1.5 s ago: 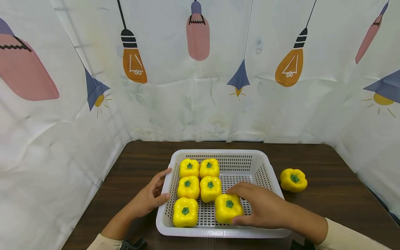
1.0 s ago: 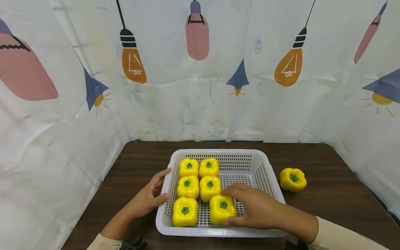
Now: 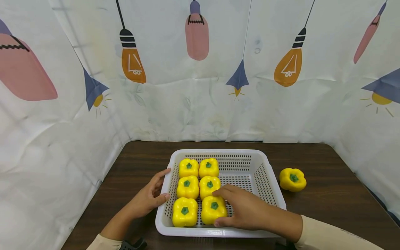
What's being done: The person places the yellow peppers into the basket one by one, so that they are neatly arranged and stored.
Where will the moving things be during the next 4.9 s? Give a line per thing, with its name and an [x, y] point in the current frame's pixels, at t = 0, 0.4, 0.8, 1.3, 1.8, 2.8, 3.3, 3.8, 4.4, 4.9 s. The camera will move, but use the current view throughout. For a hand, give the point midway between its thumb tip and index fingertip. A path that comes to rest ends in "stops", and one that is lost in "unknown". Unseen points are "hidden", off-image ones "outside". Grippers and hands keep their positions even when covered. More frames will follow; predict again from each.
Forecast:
right hand: [207, 212] [205, 212] [204, 213] [205, 214] [205, 214] [218, 204] [238, 196] [259, 187] [276, 179] [285, 177]

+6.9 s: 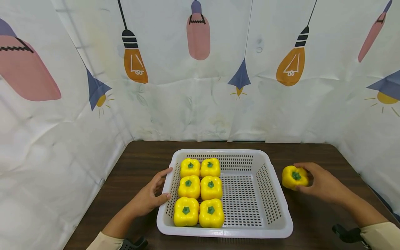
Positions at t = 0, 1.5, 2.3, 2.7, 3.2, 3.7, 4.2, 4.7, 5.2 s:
yellow bell pepper: [295, 178] [288, 165] [272, 167] [263, 172] [254, 181] [248, 190] [243, 198] [239, 204] [237, 208]
right hand: [291, 179] [285, 167] [269, 170] [260, 175] [249, 184] [243, 194] [237, 202] [232, 207] [230, 212]

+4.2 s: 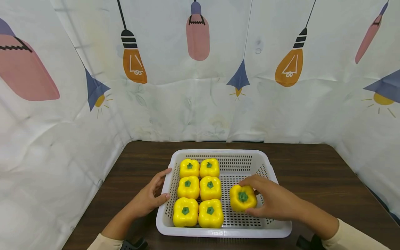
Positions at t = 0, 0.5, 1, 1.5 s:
yellow bell pepper: [243, 198] [239, 204] [237, 208] [236, 209]
right hand: [236, 202] [232, 208] [230, 212] [229, 211]

